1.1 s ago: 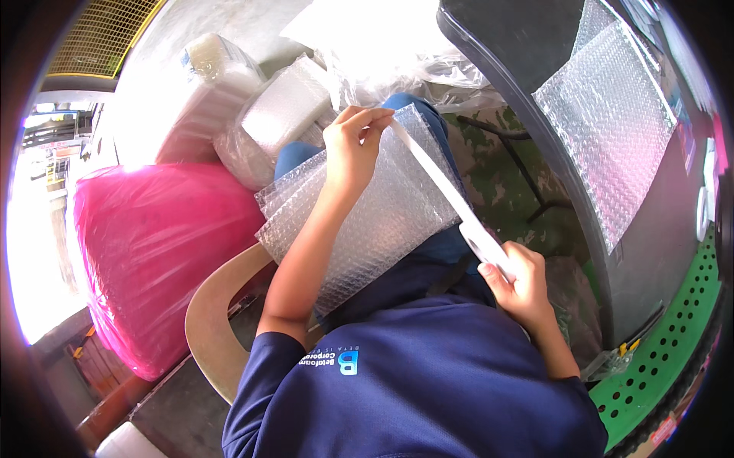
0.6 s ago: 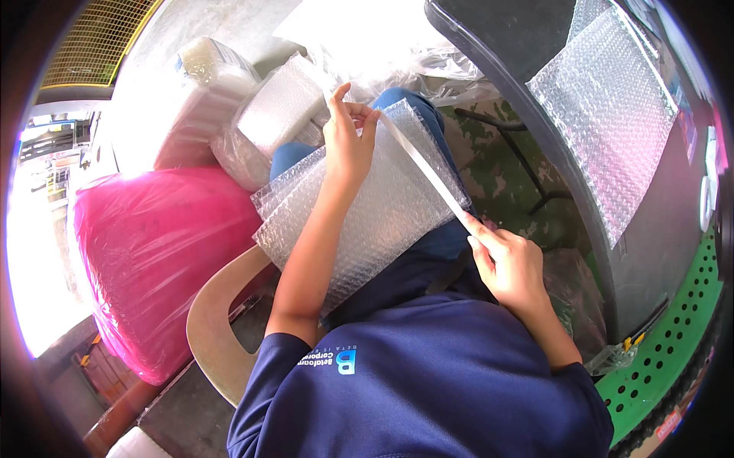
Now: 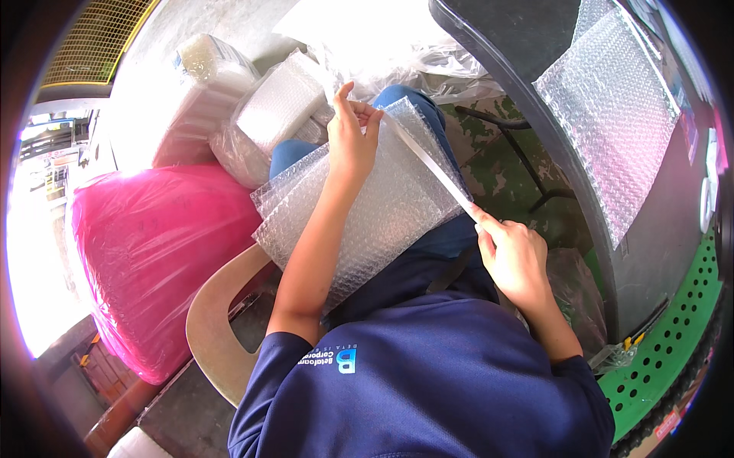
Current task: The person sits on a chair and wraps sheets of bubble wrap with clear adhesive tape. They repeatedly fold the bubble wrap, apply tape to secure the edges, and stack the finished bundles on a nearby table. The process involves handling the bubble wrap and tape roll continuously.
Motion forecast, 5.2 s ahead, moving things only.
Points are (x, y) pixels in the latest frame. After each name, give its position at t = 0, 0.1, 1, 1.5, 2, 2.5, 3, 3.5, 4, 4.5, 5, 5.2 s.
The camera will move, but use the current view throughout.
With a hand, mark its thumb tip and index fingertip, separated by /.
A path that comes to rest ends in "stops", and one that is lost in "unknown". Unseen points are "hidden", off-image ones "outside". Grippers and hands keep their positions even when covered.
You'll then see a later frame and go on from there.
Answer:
white tape roll: hidden hidden (489, 224) hidden hidden hidden hidden (506, 227) (500, 229) (495, 216) (471, 227) (473, 241)
clear bubble wrap pouch: (362, 206) (362, 206) (356, 194) (355, 195) (354, 195) (353, 196) (358, 196) (356, 199) (375, 214) (636, 141) (580, 125) (580, 125)
left hand: (377, 113)/(352, 85) (376, 113)/(351, 85) (452, 208)/(457, 188) (454, 208)/(454, 200) (447, 209)/(447, 202) (452, 205)/(453, 194) (453, 201)/(453, 195) (407, 201)/(400, 159) (314, 166)/(308, 140) (622, 134)/(598, 111) (445, 232)/(441, 224) (437, 236)/(429, 223)
right hand: (484, 233)/(474, 208) (483, 232)/(474, 208) (491, 221)/(494, 210) (468, 211)/(471, 194) (465, 209)/(470, 208) (461, 208)/(466, 208) (488, 202)/(492, 206) (510, 196)/(497, 181) (511, 210)/(482, 195) (498, 206)/(491, 193) (453, 240)/(476, 197) (453, 253)/(467, 215)

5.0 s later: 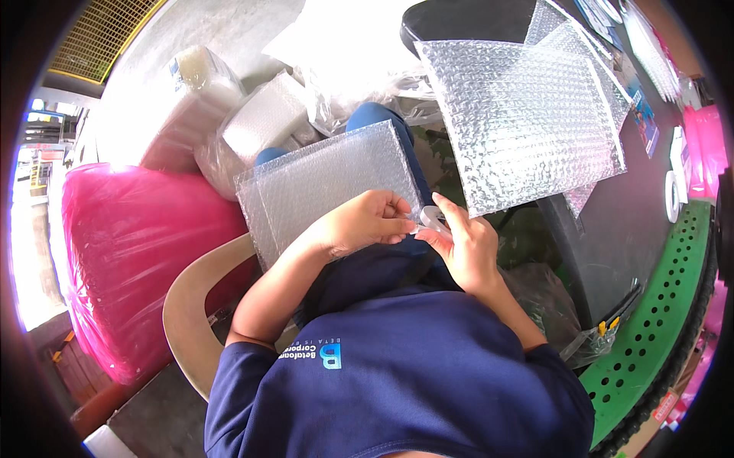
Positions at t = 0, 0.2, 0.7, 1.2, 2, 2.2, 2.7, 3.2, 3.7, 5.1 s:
white tape roll: (434, 220) (436, 233) (455, 218) (454, 215) (461, 210) (460, 215) (448, 234) hidden hidden hidden
clear bubble wrap pouch: (328, 189) (328, 189) (333, 201) (275, 137) (334, 204) (324, 220) (333, 208) (333, 208) (333, 208) (330, 202)
left hand: (410, 225)/(407, 220) (403, 229)/(395, 219) (351, 183)/(335, 129) (216, 168)/(219, 162) (346, 168)/(333, 128) (333, 179)/(316, 154) (407, 203)/(406, 203) (359, 135)/(357, 132) (363, 136)/(360, 134) (403, 190)/(404, 177)
right hand: (418, 233)/(436, 194) (418, 244)/(430, 210) (448, 227)/(465, 217) (454, 217)/(463, 208) (481, 217)/(474, 205) (476, 225)/(471, 215) (445, 234)/(444, 222) (439, 250)/(428, 227) (433, 248)/(427, 226) (437, 241)/(431, 224)

